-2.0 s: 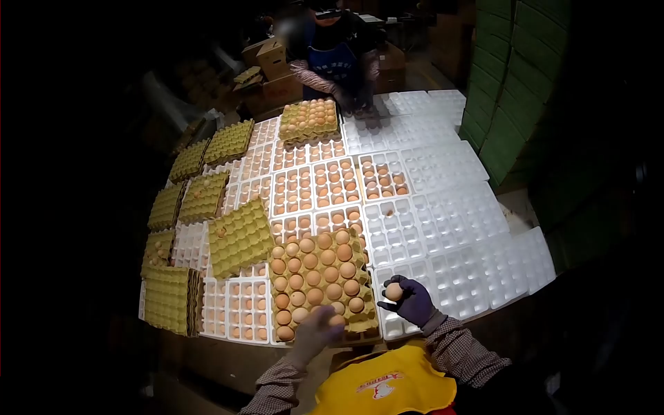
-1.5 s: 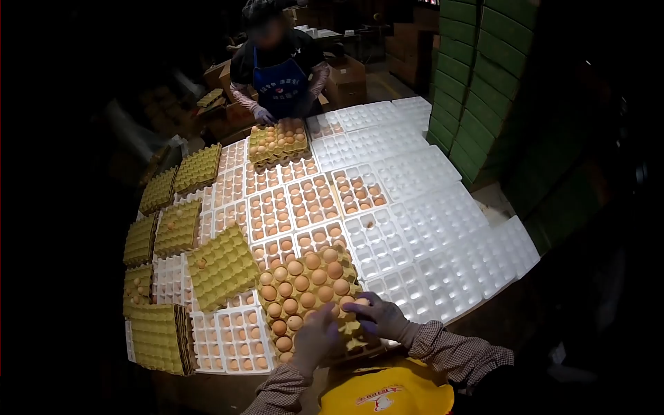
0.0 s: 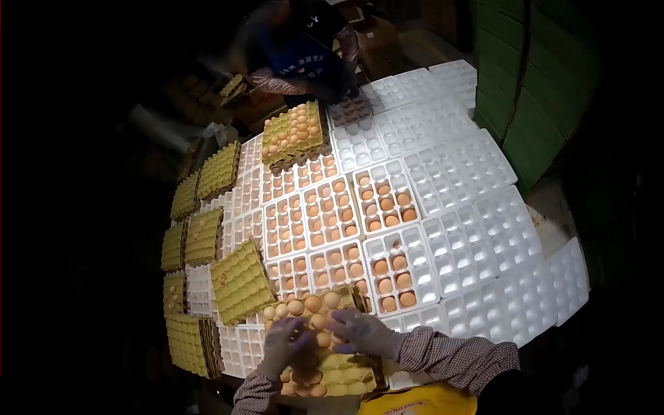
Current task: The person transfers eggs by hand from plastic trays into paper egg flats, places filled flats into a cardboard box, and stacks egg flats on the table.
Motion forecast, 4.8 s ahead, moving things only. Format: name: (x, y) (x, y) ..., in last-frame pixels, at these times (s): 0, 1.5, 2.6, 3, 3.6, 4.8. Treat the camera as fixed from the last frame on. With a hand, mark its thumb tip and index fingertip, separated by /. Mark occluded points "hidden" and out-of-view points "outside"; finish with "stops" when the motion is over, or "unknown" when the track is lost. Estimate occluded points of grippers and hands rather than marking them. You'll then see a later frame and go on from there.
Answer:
left hand: (311, 335)/(305, 321) (401, 250)/(385, 241) (294, 362)/(291, 354) (296, 399)/(289, 392) (275, 371)/(269, 354) (427, 339)/(432, 324)
right hand: (335, 345)/(331, 327) (427, 290)/(420, 276) (362, 352)/(360, 339) (304, 404)/(300, 396) (304, 374)/(301, 365) (464, 301)/(462, 290)

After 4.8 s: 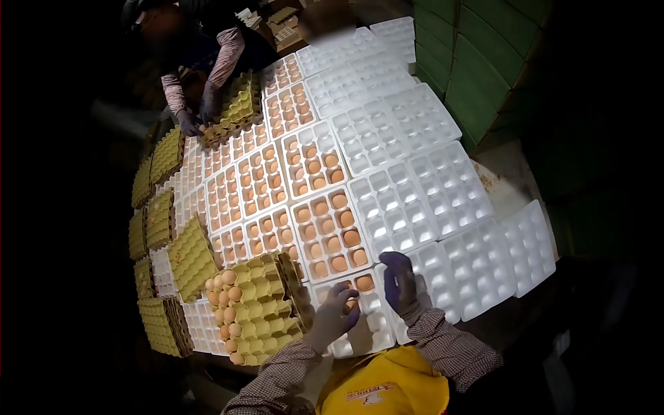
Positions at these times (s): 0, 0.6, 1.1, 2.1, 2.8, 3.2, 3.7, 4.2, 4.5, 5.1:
handful of brown eggs: hidden hidden (220, 282) (223, 281) (207, 275) (267, 298) (360, 326) hidden hidden hidden
left hand: (354, 308)/(358, 292) (227, 349)/(220, 339) (228, 291)/(232, 285) (232, 308)/(233, 304) (183, 301)/(190, 296) (214, 300)/(209, 300) (330, 390)/(322, 372) (345, 340)/(337, 335) (358, 355)/(346, 342) (253, 381)/(240, 376)
right hand: (387, 269)/(382, 257) (324, 307)/(322, 300) (233, 301)/(221, 293) (229, 289)/(223, 280) (215, 295)/(213, 283) (262, 311)/(276, 292) (354, 336)/(361, 321) (376, 346)/(367, 335) (371, 334)/(368, 321) (349, 344)/(347, 333)

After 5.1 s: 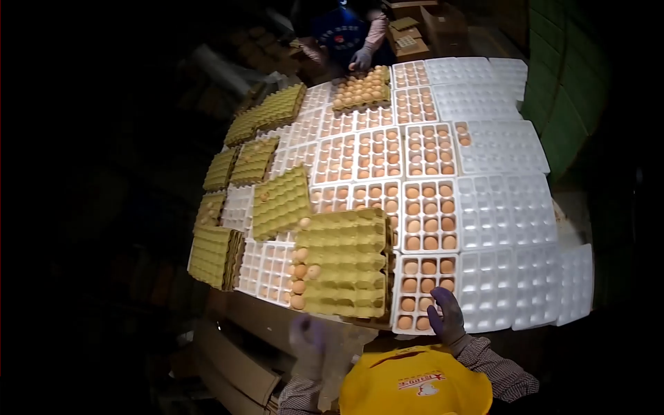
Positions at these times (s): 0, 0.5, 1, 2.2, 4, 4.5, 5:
yellow-green paper egg flat: (340, 262) (340, 262) (340, 262) (340, 262) (351, 234) (253, 228) (207, 254)
left hand: (319, 323)/(306, 314) (261, 298)/(265, 295) (299, 279)/(291, 272) (471, 334)/(464, 323) (223, 206)/(231, 207) (214, 254)/(210, 237) (193, 274)/(186, 273)
right hand: (431, 307)/(433, 296) (287, 298)/(282, 288) (291, 258)/(298, 249) (483, 329)/(490, 314) (380, 293)/(380, 277) (270, 243)/(283, 223) (249, 271)/(250, 258)

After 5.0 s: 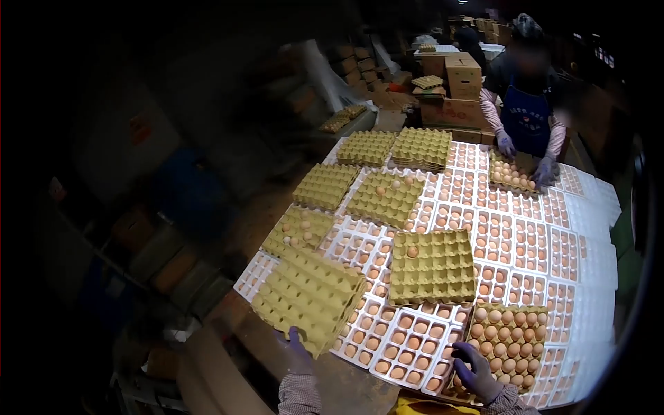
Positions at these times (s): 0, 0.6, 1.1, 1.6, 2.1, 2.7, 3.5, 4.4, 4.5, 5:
handful of brown eggs: hidden hidden (553, 369) (547, 343) (589, 368) hidden hidden hidden hidden hidden
left hand: (294, 330)/(276, 321) (313, 327)/(296, 321) (535, 374)/(537, 366) (536, 361)/(535, 346) (541, 361)/(544, 344) (589, 351)/(591, 341) (548, 366)/(546, 355) (529, 305)/(529, 296) (527, 308)/(530, 298) (525, 330)/(523, 318)
right hand: (457, 362)/(458, 346) (550, 379)/(555, 373) (549, 366)/(548, 361) (542, 354)/(543, 345) (585, 373)/(591, 367) unknown

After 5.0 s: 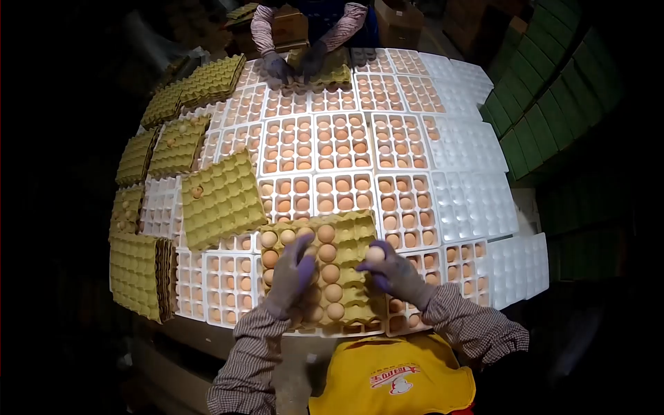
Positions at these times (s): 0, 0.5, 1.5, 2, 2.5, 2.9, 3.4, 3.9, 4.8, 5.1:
handful of brown eggs: (375, 254) (351, 303) (509, 248) (508, 254) (508, 254) (508, 254) hidden hidden hidden hidden
handful of brown eggs: hidden hidden hidden hidden hidden (333, 294) (337, 288) (331, 270) (467, 222) (462, 215)
handful of brown eggs: hidden hidden hidden hidden hidden (279, 280) (311, 276) (294, 253) (454, 219) (448, 216)
left hand: (312, 254)/(309, 238) (321, 332)/(315, 310) (507, 266)/(509, 257) (508, 287)/(515, 273) (333, 301)/(333, 292) (278, 284)/(278, 270) (318, 281)/(318, 266) (311, 265)/(305, 250) (461, 236)/(465, 222) (472, 195)/(464, 181)
right hand: (371, 277)/(361, 266) (353, 323)/(355, 305) (517, 250)/(518, 239) (521, 254)/(519, 247) (348, 303)/(342, 286) (339, 291)/(336, 277) (333, 302)/(340, 289) (330, 282)/(327, 273) (474, 233)/(472, 218) (481, 187)/(476, 178)

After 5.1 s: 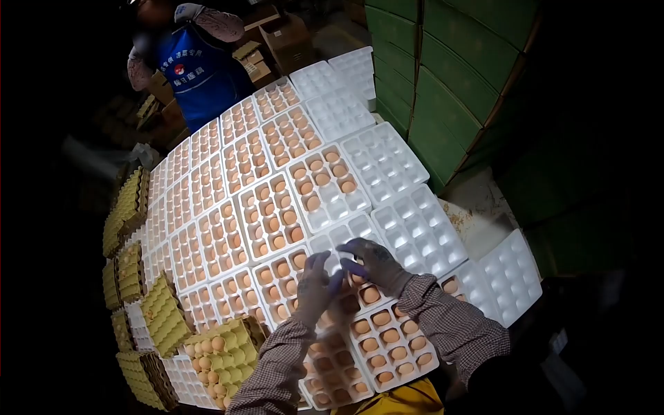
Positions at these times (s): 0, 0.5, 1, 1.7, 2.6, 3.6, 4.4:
handful of brown eggs: hidden hidden (193, 402) (200, 391) (335, 238) hidden hidden
handful of brown eggs: hidden hidden hidden hidden hidden (194, 378) (186, 337)
handful of brown eggs: hidden hidden hidden hidden hidden (175, 380) (176, 344)
left hand: (341, 272)/(331, 254) (192, 363)/(180, 352) (197, 399)/(194, 391) (214, 401)/(202, 389) (333, 230)/(323, 221) (175, 384)/(175, 377) (187, 359)/(183, 349)
right hand: (345, 262)/(340, 248) (230, 369)/(216, 348) (211, 408)/(214, 400) (216, 395)/(211, 384) (360, 251)/(356, 232) (197, 380)/(196, 372) (192, 357)/(189, 347)

